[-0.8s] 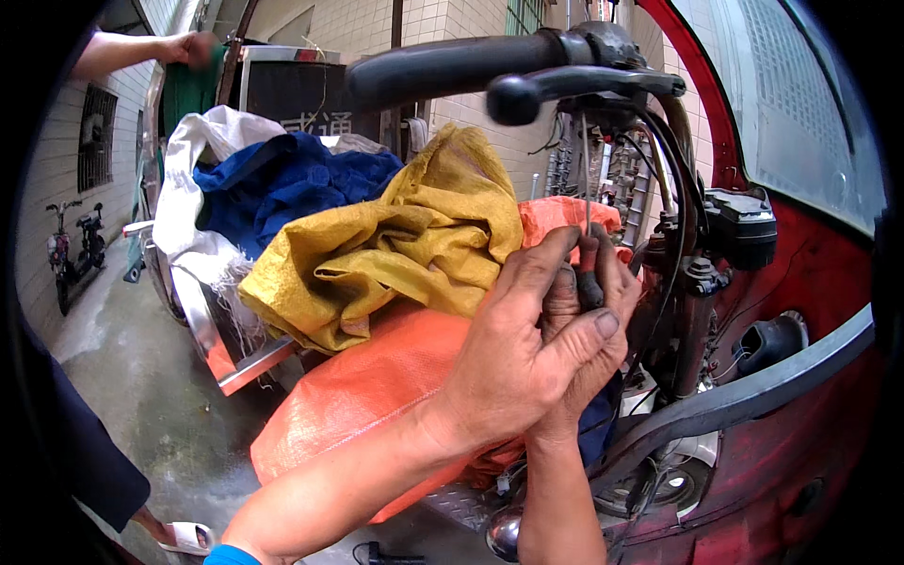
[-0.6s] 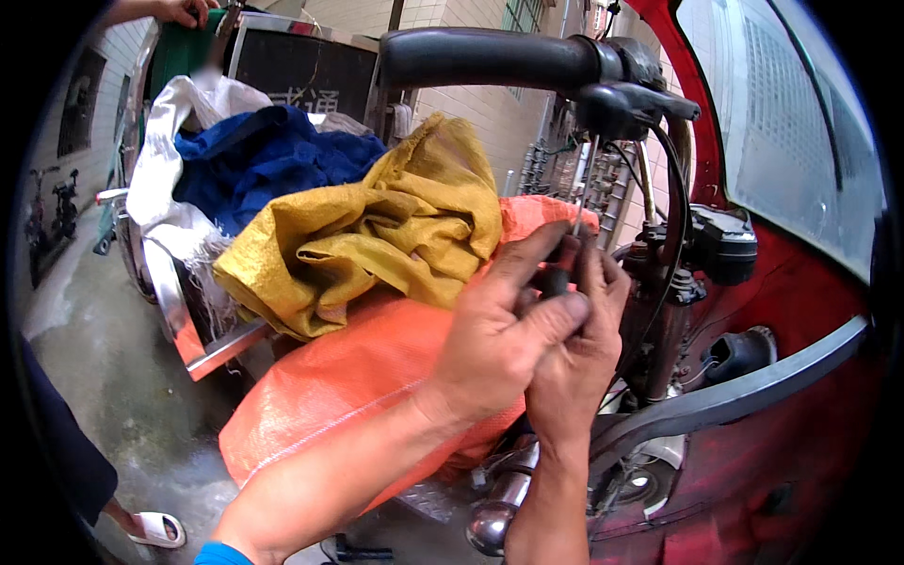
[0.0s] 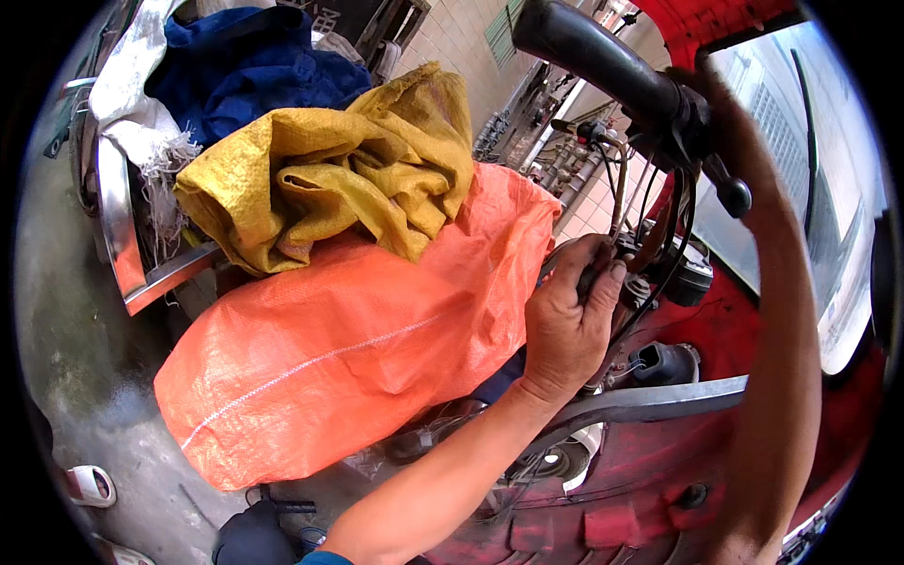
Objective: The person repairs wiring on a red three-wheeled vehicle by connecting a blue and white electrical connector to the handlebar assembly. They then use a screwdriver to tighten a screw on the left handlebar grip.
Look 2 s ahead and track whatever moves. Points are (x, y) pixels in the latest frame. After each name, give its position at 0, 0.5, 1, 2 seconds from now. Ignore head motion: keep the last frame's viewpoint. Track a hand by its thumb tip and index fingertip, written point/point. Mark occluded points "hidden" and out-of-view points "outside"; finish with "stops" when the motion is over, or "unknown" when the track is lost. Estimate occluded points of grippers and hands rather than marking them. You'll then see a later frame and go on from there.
screwdriver with black and red handle: (607, 256) (622, 254) (632, 245) (637, 227)
left hand: (616, 270)/(603, 244) (626, 262)/(628, 238) (637, 269)/(633, 241) (633, 266)/(629, 225)
right hand: (715, 79)/(680, 77) (714, 83)/(683, 72) (732, 85)/(692, 83) (740, 88)/(705, 88)

